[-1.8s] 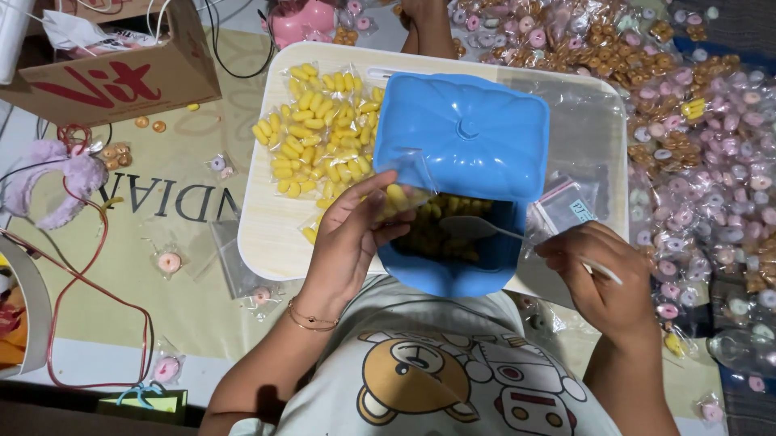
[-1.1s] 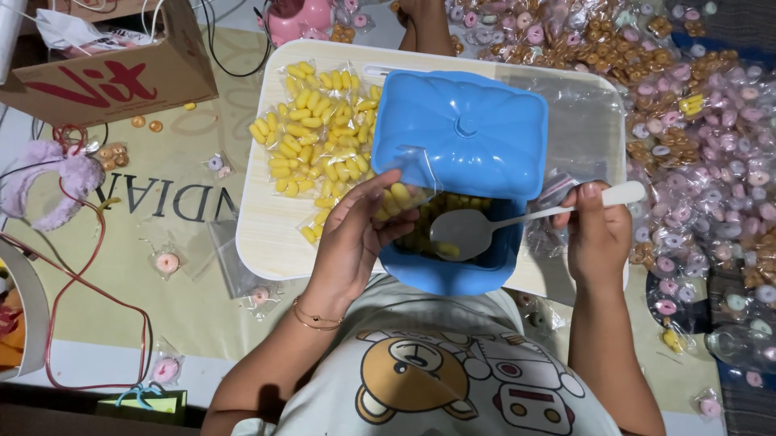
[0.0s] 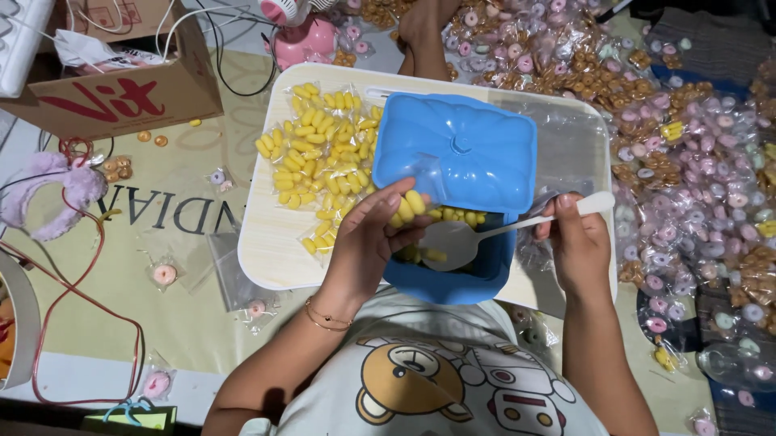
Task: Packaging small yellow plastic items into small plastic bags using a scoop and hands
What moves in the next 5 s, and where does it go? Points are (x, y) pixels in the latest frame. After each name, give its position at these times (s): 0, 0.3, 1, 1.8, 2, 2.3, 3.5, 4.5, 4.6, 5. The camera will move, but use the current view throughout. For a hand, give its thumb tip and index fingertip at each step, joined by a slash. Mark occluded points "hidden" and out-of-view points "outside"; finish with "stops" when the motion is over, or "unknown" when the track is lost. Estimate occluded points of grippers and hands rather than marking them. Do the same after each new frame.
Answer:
white plastic spoon: (512, 226) (537, 219) (605, 176) (589, 224) (585, 223) (582, 231) (583, 223) (503, 253) (494, 250) (500, 250)
small clear bag of yellow pieces: (415, 200) (413, 201) (448, 214) (434, 209) (429, 204) (428, 205) (433, 213) (406, 213) stops
small yellow plastic piece: (434, 256) (457, 237) (481, 192) (451, 204) (440, 198) (434, 195) hidden hidden hidden hidden
left hand: (394, 199)/(409, 183) (397, 197)/(414, 182) (433, 205)/(456, 193) (447, 228)/(446, 188) (446, 218)/(441, 190) (445, 212)/(441, 201) (439, 213)/(452, 195) (390, 216)/(407, 199) stops
right hand: (565, 194)/(544, 213) (600, 182)/(579, 201) (731, 158)/(714, 170) (725, 270)/(680, 257) (725, 278)/(675, 263) (703, 298)/(661, 269) (702, 246)/(667, 238) (528, 269)/(517, 272) (525, 258)/(516, 269) (536, 262)/(523, 255)

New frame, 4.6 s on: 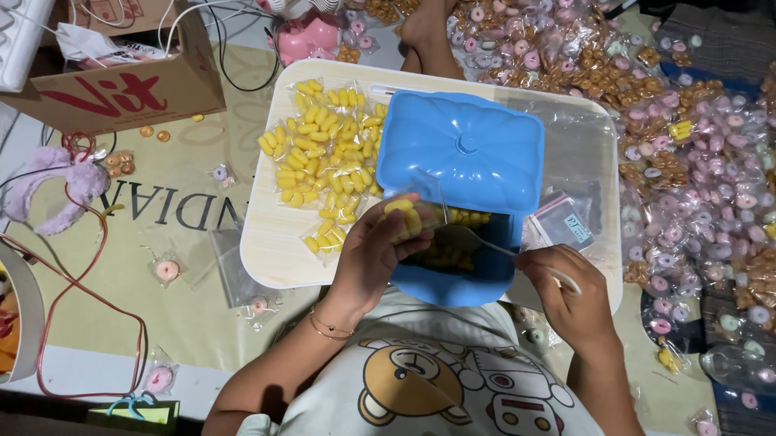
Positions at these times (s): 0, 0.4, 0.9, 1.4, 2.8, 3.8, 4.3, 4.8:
white plastic spoon: (503, 251) (509, 250) (507, 246) (508, 246) (506, 248) (498, 249) (510, 243) (514, 238)
right hand: (536, 259)/(525, 270) (547, 263)/(533, 256) (548, 250)/(527, 262) (548, 256)/(527, 269) (543, 255)/(521, 262) (531, 256)/(510, 261) (548, 256)/(541, 263) (561, 239)/(546, 254)

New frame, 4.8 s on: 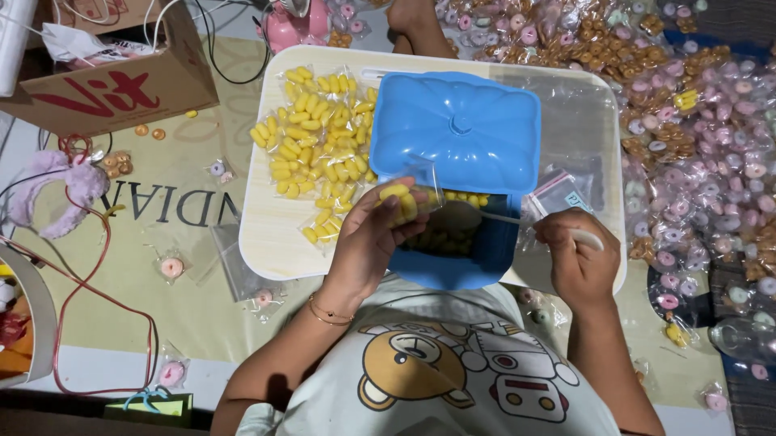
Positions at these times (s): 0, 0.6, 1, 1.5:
right hand: (556, 218)/(542, 235) (563, 202)/(540, 219) (585, 200)/(562, 213) (559, 196)/(541, 211)

